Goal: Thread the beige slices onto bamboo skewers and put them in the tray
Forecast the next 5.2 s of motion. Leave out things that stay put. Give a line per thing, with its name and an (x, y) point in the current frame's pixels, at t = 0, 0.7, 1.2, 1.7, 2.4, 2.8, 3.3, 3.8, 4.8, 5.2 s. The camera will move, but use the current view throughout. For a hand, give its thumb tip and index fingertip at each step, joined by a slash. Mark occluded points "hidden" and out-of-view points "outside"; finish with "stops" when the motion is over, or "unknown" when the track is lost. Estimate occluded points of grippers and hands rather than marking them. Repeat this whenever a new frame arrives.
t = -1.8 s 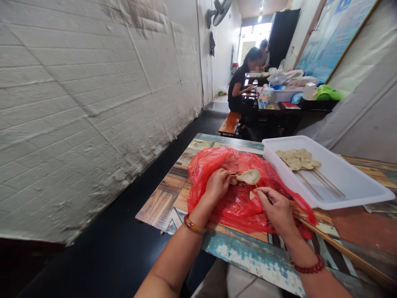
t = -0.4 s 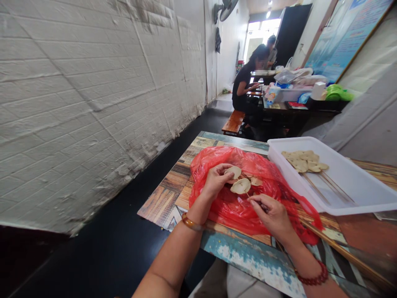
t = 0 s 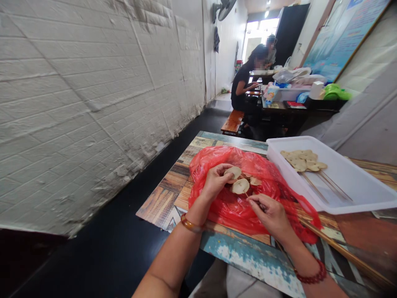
round beige slice: (234, 172) (234, 173) (233, 174) (234, 175) (236, 175) (237, 176) (237, 177) (238, 177) (241, 176) (238, 174)
left hand: (236, 175)/(235, 169) (233, 176)/(235, 170) (234, 177)/(237, 170) (237, 180)/(239, 173) (236, 175)/(235, 172) (238, 178)/(236, 174) (239, 180)/(238, 176) (237, 178)/(238, 173) (240, 175)/(243, 178) (240, 177)/(241, 175)

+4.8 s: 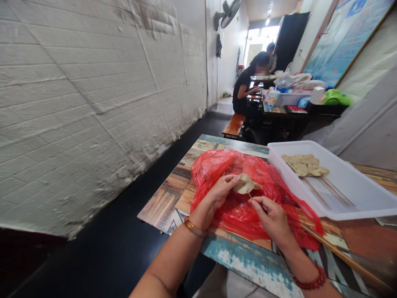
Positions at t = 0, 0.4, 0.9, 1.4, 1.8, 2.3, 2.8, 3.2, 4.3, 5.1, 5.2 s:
bamboo skewer with beige slices: (246, 190) (244, 187) (243, 186) (242, 188) (244, 190) (252, 186) (261, 183) (262, 183) (246, 193) stops
round beige slice: (243, 180) (239, 178) (238, 178) (236, 180) (237, 182) (248, 179) (257, 175) (257, 175) (240, 184) stops
left hand: (241, 179)/(245, 181) (241, 181)/(242, 179) (235, 172)/(240, 175) (239, 178)/(242, 179) (242, 180)/(244, 182) (231, 171)/(232, 171) (236, 187)/(239, 183) (233, 179)/(235, 182) (231, 173)/(227, 172) stops
right hand: (253, 201)/(249, 203) (251, 203)/(247, 204) (250, 203)/(247, 204) (247, 204)/(244, 206) (247, 202)/(244, 206) (257, 199)/(254, 200) (267, 195)/(262, 198) (268, 195)/(263, 199) (253, 205)/(249, 207) stops

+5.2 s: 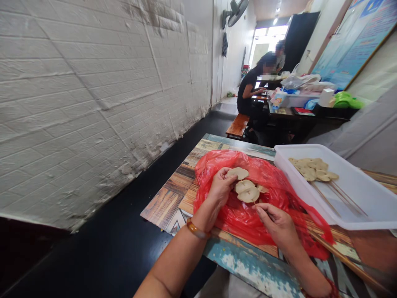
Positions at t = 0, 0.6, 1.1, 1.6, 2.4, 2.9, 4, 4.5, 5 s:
left hand: (239, 175)/(234, 172) (239, 176)/(233, 173) (240, 177)/(234, 173) (241, 178)/(235, 174) (244, 179)/(236, 177) (243, 179)/(237, 175) (241, 177)/(241, 175) stops

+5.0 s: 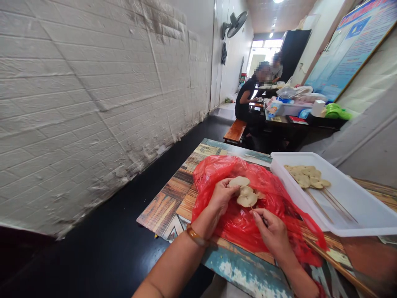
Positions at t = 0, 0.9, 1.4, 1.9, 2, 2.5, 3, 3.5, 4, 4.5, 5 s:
left hand: (243, 187)/(240, 182) (239, 184)/(238, 186) (238, 184)/(237, 184) (238, 184)/(237, 186) (239, 184)/(236, 188) (239, 185)/(238, 187) (239, 183)/(240, 185) (240, 185)/(239, 186) (241, 186)/(239, 188) (237, 178)/(242, 182) (247, 187)/(247, 182)

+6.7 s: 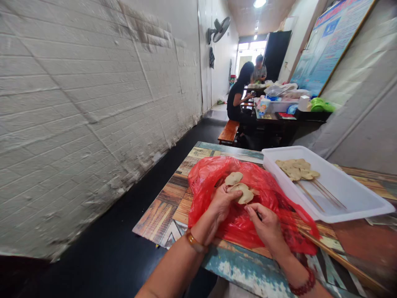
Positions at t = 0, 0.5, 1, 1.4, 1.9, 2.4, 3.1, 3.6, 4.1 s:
left hand: (243, 192)/(242, 182) (239, 187)/(240, 180) (231, 181)/(234, 182) (234, 183)/(234, 186) (236, 186)/(237, 190) (233, 183)/(232, 183) (236, 185)/(237, 180) (236, 185)/(237, 183) (242, 191)/(241, 180)

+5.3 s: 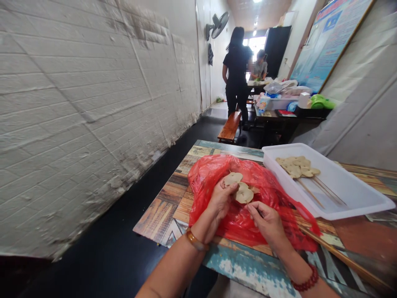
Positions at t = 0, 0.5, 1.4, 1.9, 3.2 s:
bamboo skewer with beige slices: (244, 196) (246, 196) (243, 199) (241, 197) (268, 184)
round beige slice: (242, 189) (242, 190) (239, 193) (237, 192) (264, 176)
oval beige slice: (233, 179) (234, 179) (234, 182) (234, 182) (261, 165)
left hand: (239, 185)/(238, 176) (243, 188)/(241, 180) (234, 181)/(234, 182) (232, 180)/(232, 182) (231, 185)/(235, 188)
right hand: (249, 206)/(247, 212) (249, 206)/(246, 211) (247, 208)/(247, 216) (247, 210)/(247, 219) (275, 197)/(272, 202)

